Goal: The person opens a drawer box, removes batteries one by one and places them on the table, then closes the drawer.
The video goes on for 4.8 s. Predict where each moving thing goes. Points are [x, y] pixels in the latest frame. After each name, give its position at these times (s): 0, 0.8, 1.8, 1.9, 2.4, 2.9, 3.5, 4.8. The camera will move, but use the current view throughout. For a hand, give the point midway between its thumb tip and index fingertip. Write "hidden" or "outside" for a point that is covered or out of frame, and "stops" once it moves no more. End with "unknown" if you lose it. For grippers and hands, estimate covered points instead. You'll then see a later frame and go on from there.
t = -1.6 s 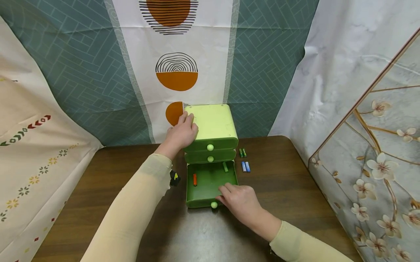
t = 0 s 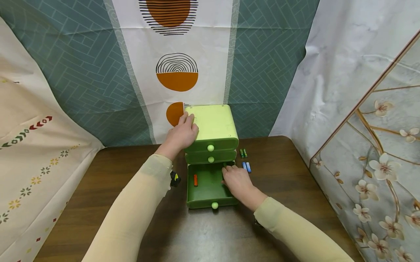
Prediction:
light green battery: [225, 166] [225, 167] [223, 172] [223, 172] hidden hidden [228, 176] [228, 176]
right hand: [220, 177] [221, 182] [217, 187] [216, 187] [218, 179] [222, 174] [227, 176] [226, 178]

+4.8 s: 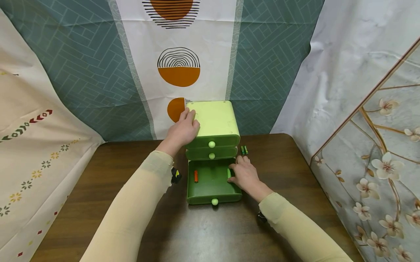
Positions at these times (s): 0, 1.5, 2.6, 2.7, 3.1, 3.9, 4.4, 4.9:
light green battery: [229, 173] [231, 172] [246, 173] [248, 173] [251, 175] [249, 180] stops
right hand: [227, 175] [229, 173] [245, 174] [246, 174] [249, 176] [248, 181] stops

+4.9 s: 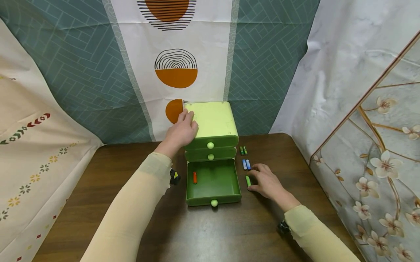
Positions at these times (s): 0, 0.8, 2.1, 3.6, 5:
right hand: [246, 181] [246, 182] [233, 174] [202, 179] [193, 180]

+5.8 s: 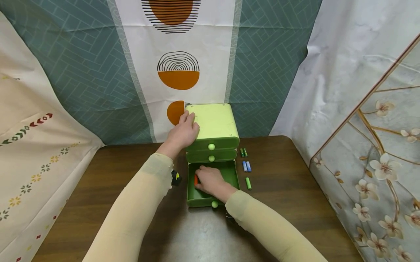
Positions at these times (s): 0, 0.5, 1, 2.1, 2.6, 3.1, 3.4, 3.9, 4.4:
orange battery: [196, 180] [199, 180] [209, 177] [238, 169] [251, 171] [255, 177] [256, 179] stops
right hand: [194, 183] [197, 181] [206, 180] [236, 171] [250, 172] [254, 179] [253, 181] stops

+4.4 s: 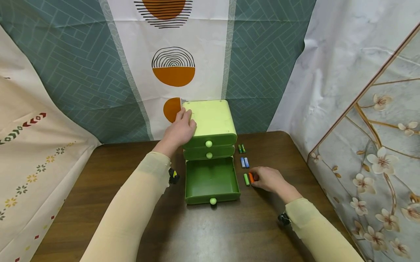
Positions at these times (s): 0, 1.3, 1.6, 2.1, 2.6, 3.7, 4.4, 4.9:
right hand: [250, 180] [250, 177] [248, 176] [237, 183] [226, 192] [212, 205] [211, 203] [212, 200]

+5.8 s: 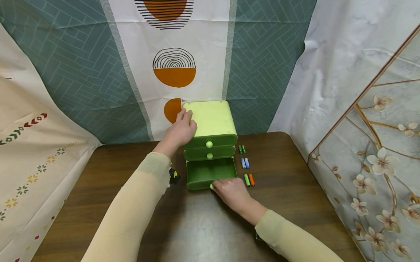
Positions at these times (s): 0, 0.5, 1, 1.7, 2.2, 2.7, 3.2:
green drawer with round knob: [211, 172] [211, 168] [210, 166] stops
right hand: [212, 188] [211, 181] [210, 175] [210, 169] stops

